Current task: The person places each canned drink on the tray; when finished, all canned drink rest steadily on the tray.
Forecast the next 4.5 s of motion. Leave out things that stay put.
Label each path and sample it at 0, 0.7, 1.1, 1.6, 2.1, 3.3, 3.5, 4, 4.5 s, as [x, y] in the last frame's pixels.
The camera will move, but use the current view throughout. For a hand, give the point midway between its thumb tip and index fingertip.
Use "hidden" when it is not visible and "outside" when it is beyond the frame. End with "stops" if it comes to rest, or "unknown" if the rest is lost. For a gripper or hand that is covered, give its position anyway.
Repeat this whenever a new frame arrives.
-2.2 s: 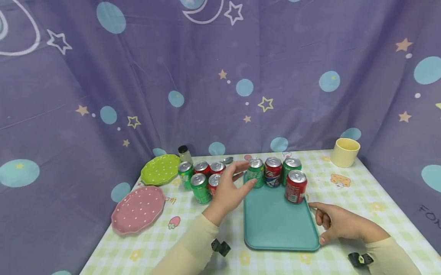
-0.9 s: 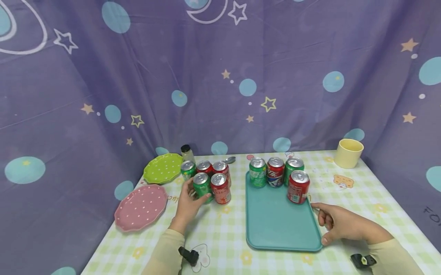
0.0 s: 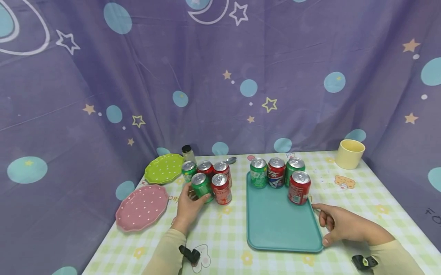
green soda can: [202, 187] [195, 183] [192, 177] [211, 176] [241, 179] [275, 186] [278, 187] stops
left hand: [198, 187] [190, 183] [189, 180] [207, 177] [238, 181] [270, 185] [273, 184] [273, 184] [270, 181]

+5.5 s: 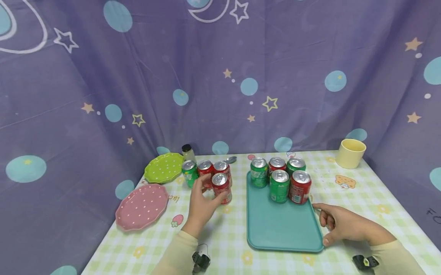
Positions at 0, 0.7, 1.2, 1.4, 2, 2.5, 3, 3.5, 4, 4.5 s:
red cola can: [221, 188] [221, 188] [221, 188] [220, 187] [242, 184] [256, 185] [260, 185] stops
left hand: [214, 183] [215, 189] [218, 190] [217, 188] [239, 185] [252, 186] [256, 185] [254, 184] [214, 160] [180, 160]

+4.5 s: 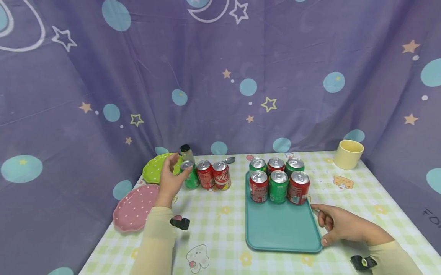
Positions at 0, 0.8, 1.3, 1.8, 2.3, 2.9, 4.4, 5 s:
green soda can: [190, 176] [189, 174] [185, 172] [174, 157] [195, 158] [247, 182] [303, 206] [305, 204]
left hand: [179, 160] [184, 171] [179, 168] [168, 155] [189, 155] [243, 180] [298, 203] [299, 201]

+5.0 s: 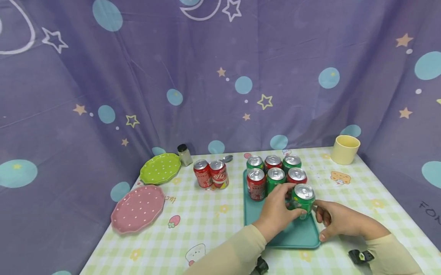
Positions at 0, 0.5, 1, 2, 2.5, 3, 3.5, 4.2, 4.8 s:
red cola can: [203, 173] [203, 173] [203, 173] [203, 173] [202, 174] [190, 165] [190, 156] [253, 187] [273, 201]
left hand: [296, 198] [293, 194] [249, 169] [193, 165] [197, 170] [184, 163] [184, 153] [248, 182] [269, 198]

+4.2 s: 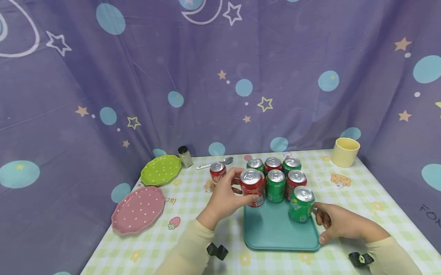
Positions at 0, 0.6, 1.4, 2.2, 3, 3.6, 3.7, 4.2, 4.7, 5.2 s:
red cola can: [252, 188] [273, 203] [279, 203] stops
red and yellow cola can: [218, 171] [218, 171] [218, 171] [218, 171] [218, 171] [218, 176] [219, 176] [219, 177] [231, 190] [252, 203]
left hand: [248, 184] [269, 200] [273, 198] [264, 190] [208, 165] [215, 173] [215, 173] [215, 175] [227, 188] [248, 201]

